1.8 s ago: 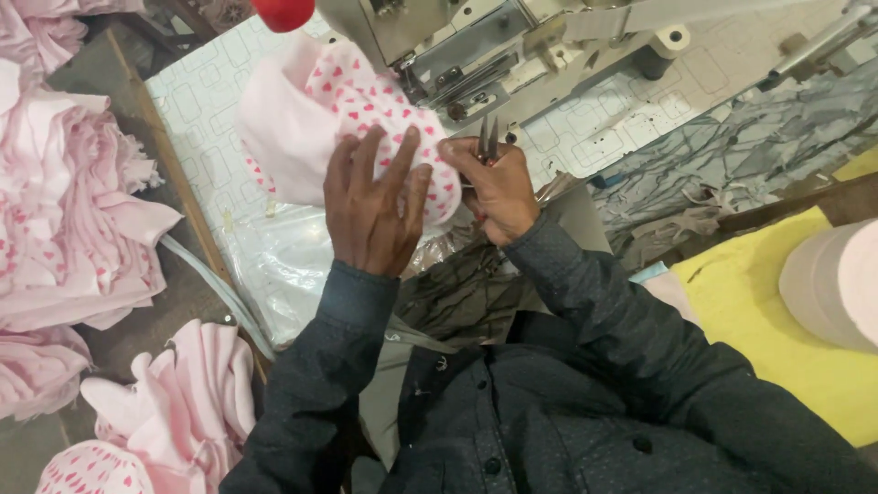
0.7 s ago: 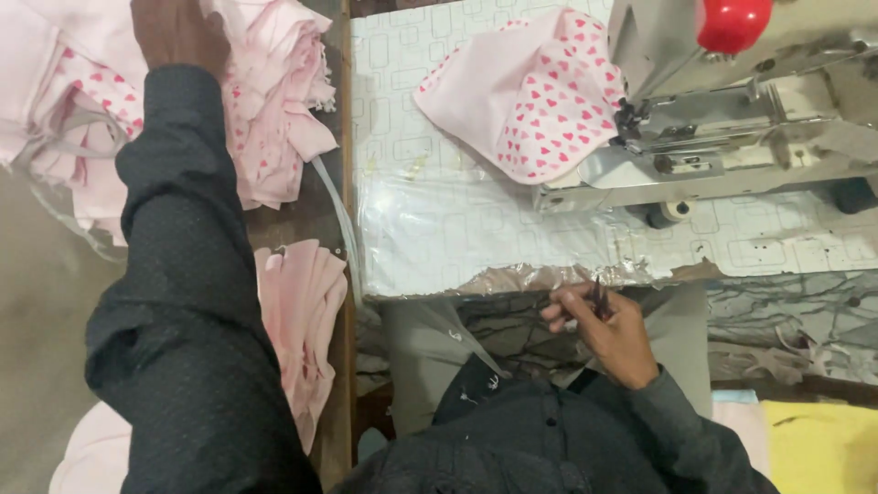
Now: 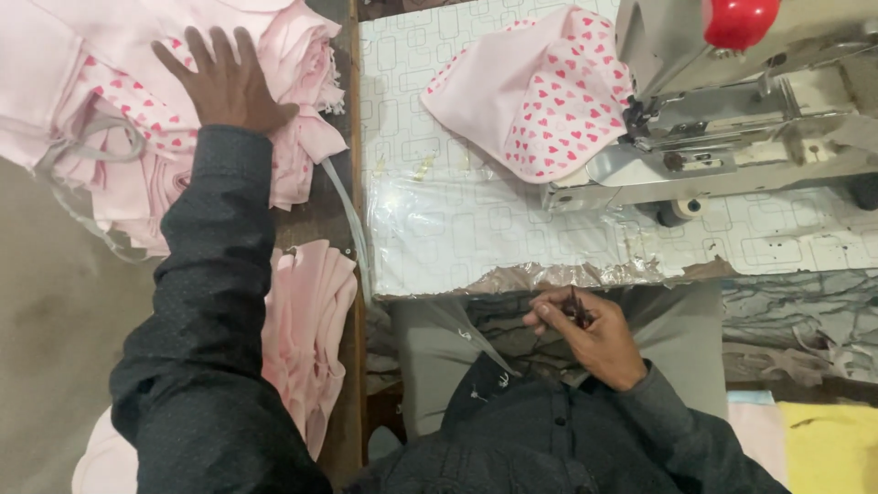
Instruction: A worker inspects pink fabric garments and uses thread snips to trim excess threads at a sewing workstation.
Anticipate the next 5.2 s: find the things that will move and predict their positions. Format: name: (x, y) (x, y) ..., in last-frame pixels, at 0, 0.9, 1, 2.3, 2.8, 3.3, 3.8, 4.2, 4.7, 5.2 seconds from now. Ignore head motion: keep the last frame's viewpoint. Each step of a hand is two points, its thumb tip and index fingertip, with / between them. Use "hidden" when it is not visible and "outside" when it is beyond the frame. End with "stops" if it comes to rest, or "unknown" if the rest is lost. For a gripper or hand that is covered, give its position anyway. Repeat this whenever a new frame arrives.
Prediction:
metal thread snips with red handle: (576, 309) (576, 321) (579, 319) (602, 306) (690, 277) (720, 200) (734, 201) (729, 197) (733, 218) (625, 251)
pink garment piece with heart print: hidden hidden hidden (341, 99) (599, 331) (586, 194) (610, 205) (616, 198) (600, 183) (598, 168)
stack of pink fabric pieces: (151, 75) (169, 107) (176, 111) (454, 104) stops
left hand: (295, 100)/(236, 25) (268, 163)/(278, 134) (313, 180)/(288, 139) (382, 70)/(385, 72) (554, 270)/(551, 274) (619, 96)/(610, 80) (651, 159)/(641, 135) (640, 135)/(646, 113) (615, 109)/(628, 103) (625, 202)/(680, 156)
right hand: (546, 311)/(535, 307) (542, 325)/(533, 324) (544, 323)/(535, 323) (556, 296)/(559, 276) (620, 300)/(626, 291) (669, 192)/(668, 194) (685, 187)/(684, 188) (680, 181)/(679, 188) (690, 206)/(671, 200) (581, 226)/(599, 257)

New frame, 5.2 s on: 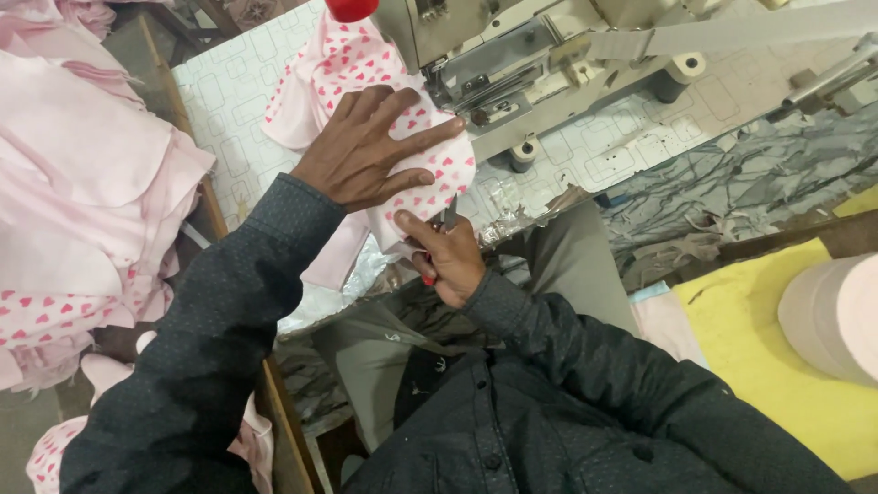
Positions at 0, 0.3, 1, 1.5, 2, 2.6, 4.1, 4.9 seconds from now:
metal thread snips with red handle: (447, 224) (463, 212) (521, 165) (516, 165) (394, 201) (397, 190) (326, 257) (349, 201)
pink garment piece with heart print: (295, 99) (295, 99) (287, 113) (282, 122) (233, 194) (242, 209) (225, 221) (138, 284)
pink garment piece with heart print: (391, 158) (395, 167) (393, 171) (401, 188) (356, 211) (366, 208) (351, 209) (351, 209)
left hand: (430, 180)/(455, 124) (433, 195)/(453, 119) (303, 75)/(358, 36) (304, 228)/(283, 222) (320, 232)/(285, 222) (363, 244)/(380, 227) (315, 267)/(300, 248) (148, 313)/(140, 317)
right hand: (400, 216)/(427, 238) (425, 203)/(424, 215) (470, 174)/(477, 168) (491, 181)/(507, 158) (393, 210)/(371, 179) (384, 201)/(365, 169) (320, 277)/(315, 249) (312, 228)/(319, 216)

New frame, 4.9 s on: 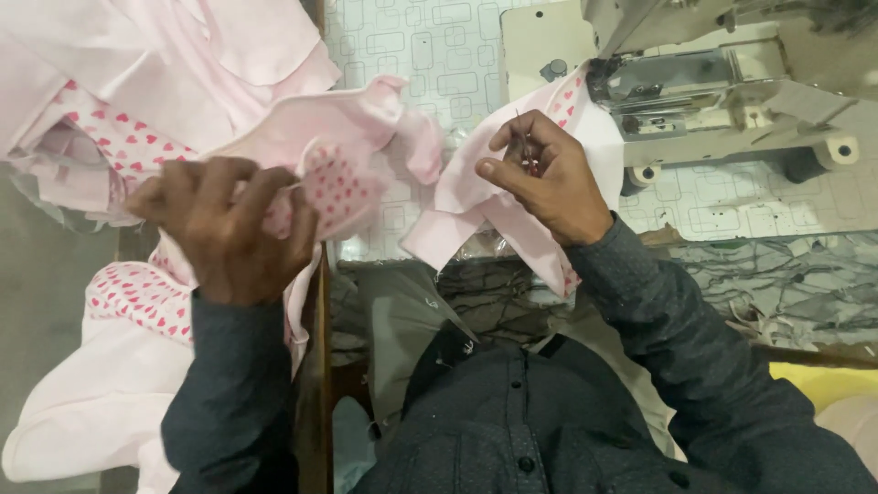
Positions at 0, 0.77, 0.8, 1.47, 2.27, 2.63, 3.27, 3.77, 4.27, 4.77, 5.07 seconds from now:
metal thread snips with red handle: (525, 154) (321, 118) (319, 112) (60, 279) (505, 240) (616, 231) (628, 260) (651, 175) (659, 193) (685, 186) (693, 181)
pink garment piece with heart print: (316, 158) (295, 203) (298, 198) outside (320, 284) stops
pink garment piece with heart print: (521, 172) (521, 172) (521, 172) (521, 172) (537, 164) (538, 161) (550, 212) (536, 187) (567, 176) (570, 156) (573, 130)
left hand: (299, 189)/(291, 190) (270, 176)/(242, 199) (268, 181)/(242, 195) unknown
right hand: (479, 166)/(489, 158) (319, 141)/(334, 148) (316, 138)/(331, 144) (55, 271)/outside (621, 181)/(649, 166) (562, 242)/(582, 205) (605, 301)/(588, 262) (601, 179)/(614, 169) (610, 203)/(627, 194) (630, 193)/(631, 186) (638, 180)/(645, 170)

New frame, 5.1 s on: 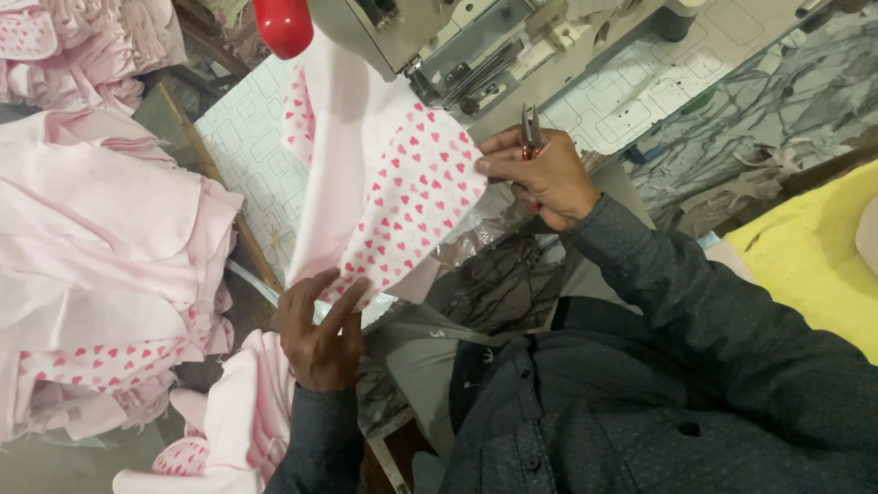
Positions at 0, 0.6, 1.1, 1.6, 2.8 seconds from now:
metal thread snips with red handle: (530, 137) (473, 181) (512, 131) (501, 128) hidden
pink garment piece with heart print: (384, 172) (379, 177) (397, 192) (381, 174) (403, 230)
left hand: (347, 290)/(366, 286) (358, 286)/(377, 281) (488, 256)/(500, 244) (459, 168)/(463, 163) (501, 356)/(491, 335)
right hand: (481, 166)/(488, 151) (428, 170)/(442, 187) (458, 142)/(471, 140) (451, 137)/(487, 136) (473, 202)/(459, 193)

